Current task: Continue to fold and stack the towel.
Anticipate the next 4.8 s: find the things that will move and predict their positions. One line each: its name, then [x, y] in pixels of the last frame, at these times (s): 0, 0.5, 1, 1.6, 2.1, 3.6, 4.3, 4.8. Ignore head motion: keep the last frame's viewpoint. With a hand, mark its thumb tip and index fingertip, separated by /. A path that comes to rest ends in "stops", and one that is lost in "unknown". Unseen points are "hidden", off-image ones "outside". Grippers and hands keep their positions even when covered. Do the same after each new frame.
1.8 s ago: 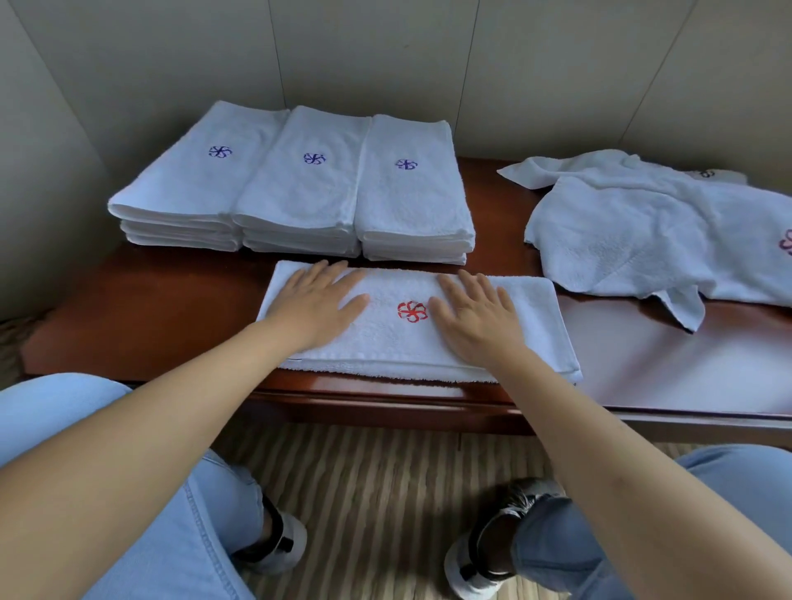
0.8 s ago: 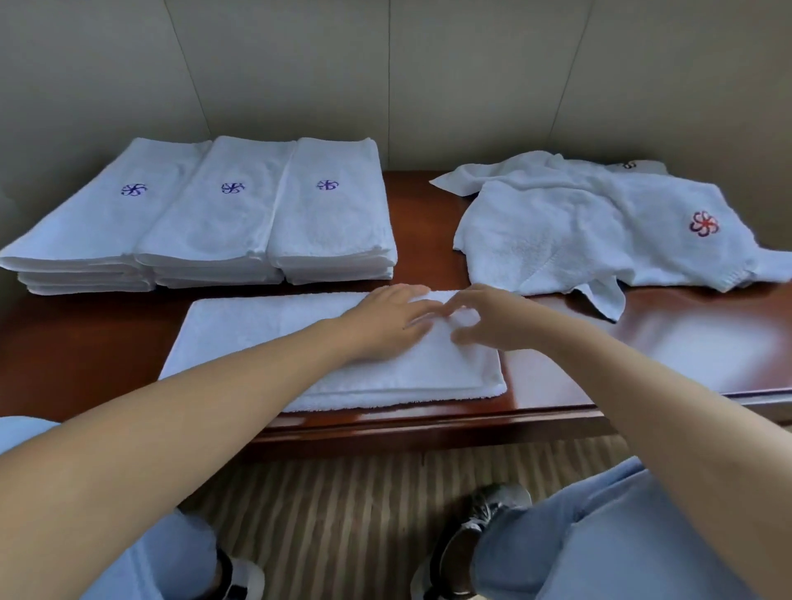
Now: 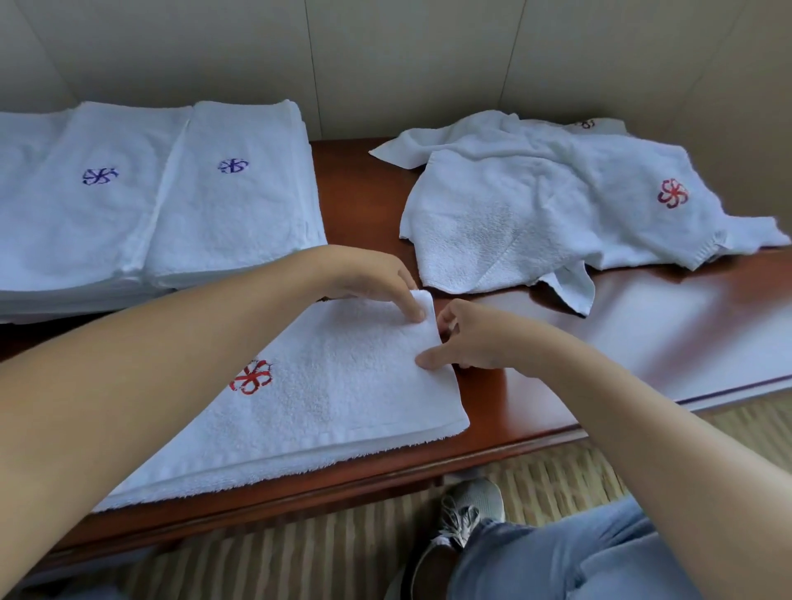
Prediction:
white towel with red flower logo: [291, 390] [269, 395] [130, 426] outside hidden outside outside outside
left hand: [422, 319]/[414, 322] [412, 302]/[415, 292] [176, 141]/[172, 117] unknown
right hand: [415, 365]/[434, 337] [396, 376]/[412, 383] [389, 275]/[416, 280] unknown

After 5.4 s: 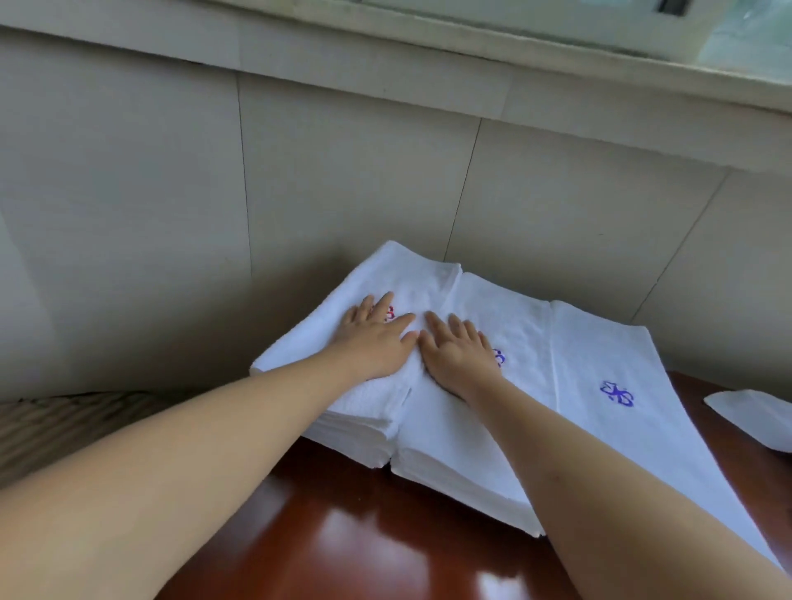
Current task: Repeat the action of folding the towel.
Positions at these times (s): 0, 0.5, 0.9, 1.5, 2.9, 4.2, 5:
white towel with red flower logo and tag: [755, 414] [755, 414] [755, 414] outside outside [553, 566] [524, 547]
left hand: [411, 328]/[410, 308] [556, 463]/[526, 408] outside outside outside outside/[600, 596] [608, 494]/[608, 488]
right hand: [424, 334]/[428, 312] [540, 496]/[524, 443] outside outside unknown

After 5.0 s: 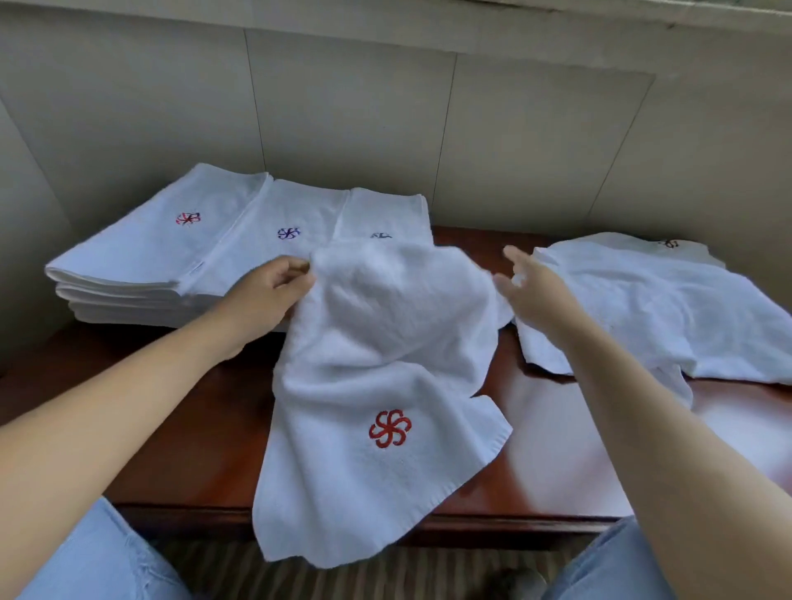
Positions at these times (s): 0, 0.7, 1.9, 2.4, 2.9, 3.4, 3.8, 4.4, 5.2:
white towel with red flower logo and tag: [384, 384] [385, 387] [414, 391] [414, 389] [431, 397] [433, 393] [478, 328] [435, 256] [409, 255]
left hand: [312, 275]/[318, 274] [313, 331]/[318, 327] [329, 325]/[331, 309] [314, 312]/[315, 300] [305, 310]/[313, 289] [310, 290]/[310, 282] [244, 178]/[256, 139] [171, 27]/outside [185, 95]/[185, 74]
right hand: [498, 277]/[502, 256] [485, 363]/[488, 364] [537, 362]/[559, 342] [530, 335]/[536, 317] [556, 343]/[548, 326] [562, 323]/[561, 315] [736, 199]/[715, 171] [731, 88]/[723, 69] [686, 131]/[673, 109]

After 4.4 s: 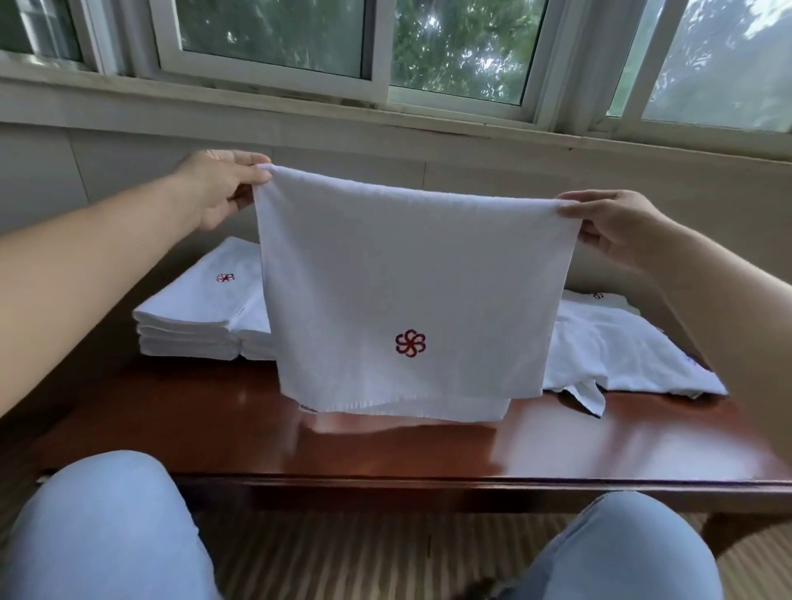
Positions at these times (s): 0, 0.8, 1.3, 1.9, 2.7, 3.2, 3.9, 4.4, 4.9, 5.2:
white towel with red flower logo and tag: [412, 297] [396, 299] [406, 291] [383, 379] [377, 382] [377, 382] [378, 383] [372, 357] [389, 315] [409, 253]
left hand: [271, 179]/[271, 163] [267, 208]/[268, 196] [233, 183]/[245, 188] [317, 344]/[316, 320] [290, 424]/[272, 423] [275, 416]/[258, 412] [281, 441]/[270, 426] [279, 373]/[279, 359] [283, 286]/[285, 278] [238, 159]/[246, 176]
right hand: [555, 212]/[554, 201] [547, 228]/[541, 216] [606, 206]/[584, 205] [454, 375]/[448, 357] [494, 427]/[511, 430] [510, 447]/[515, 443] [511, 451]/[522, 445] [524, 409]/[521, 393] [531, 293]/[517, 292] [583, 182]/[563, 202]

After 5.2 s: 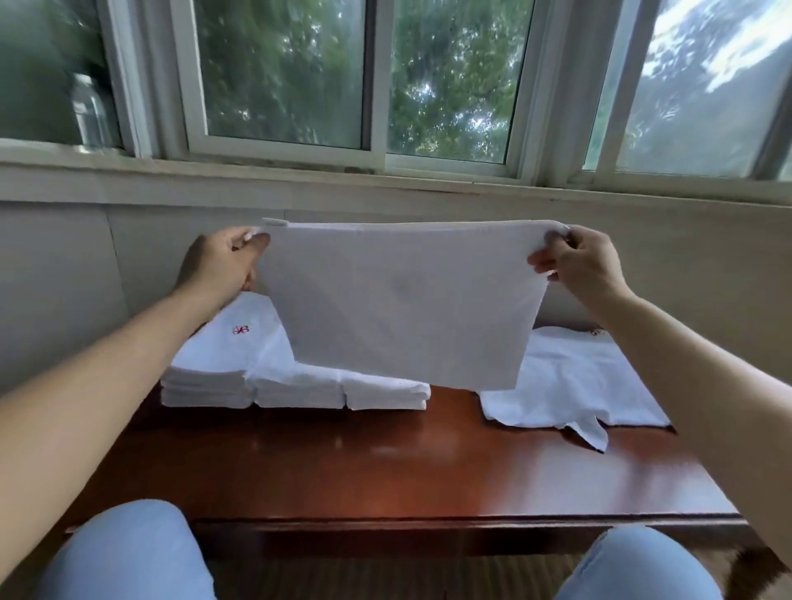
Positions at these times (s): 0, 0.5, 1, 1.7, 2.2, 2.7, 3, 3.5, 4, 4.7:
white towel with red flower logo and tag: [408, 301] [390, 441] [385, 420] [385, 461] [385, 465] [383, 466] [384, 464] [386, 464] [393, 473] [409, 472]
left hand: [262, 229]/[268, 242] [274, 332]/[274, 336] [288, 339]/[290, 338] [256, 494]/[249, 495] [315, 442]/[307, 448] [378, 445]/[376, 425] [357, 448]/[360, 425] [325, 444]/[318, 423] [463, 434]/[464, 430] [493, 433]/[485, 429]
right hand: [555, 234]/[539, 251] [496, 333]/[490, 334] [485, 343]/[480, 343] [501, 483]/[506, 481] [465, 457]/[477, 461] [386, 447]/[385, 426] [398, 447]/[401, 424] [462, 447]/[474, 429] [490, 461]/[486, 440] [489, 449]/[496, 448]

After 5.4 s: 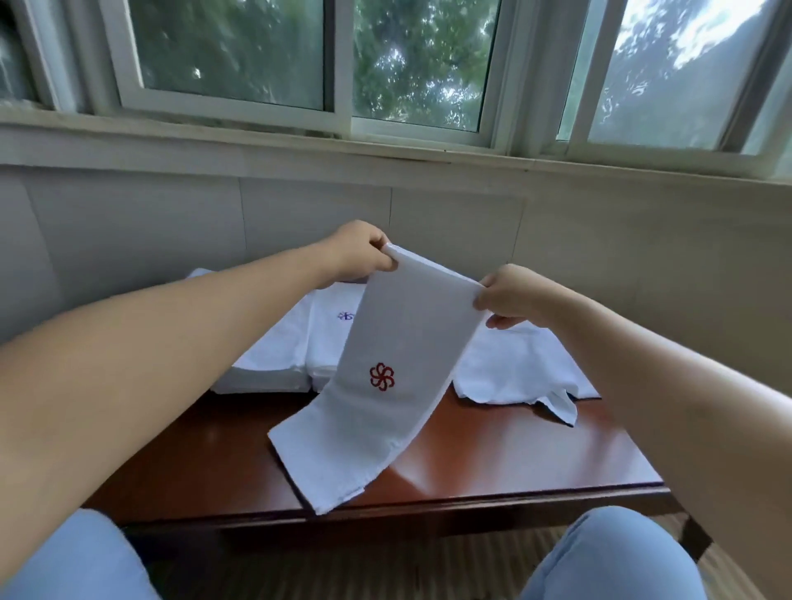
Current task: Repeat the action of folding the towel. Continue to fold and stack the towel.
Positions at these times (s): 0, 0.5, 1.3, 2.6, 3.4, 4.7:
white towel with red flower logo and tag: [384, 371] [362, 296] [344, 268] [354, 340] [356, 344] [346, 312]
left hand: [393, 269]/[389, 265] [321, 159]/[313, 147] [323, 168]/[319, 153] [318, 283]/[328, 279] [340, 284]/[337, 275] [433, 335]/[430, 316]
right hand: [488, 303]/[481, 311] [434, 183]/[420, 181] [398, 202]/[390, 171] [373, 286]/[378, 277] [349, 290]/[353, 284] [431, 343]/[434, 322]

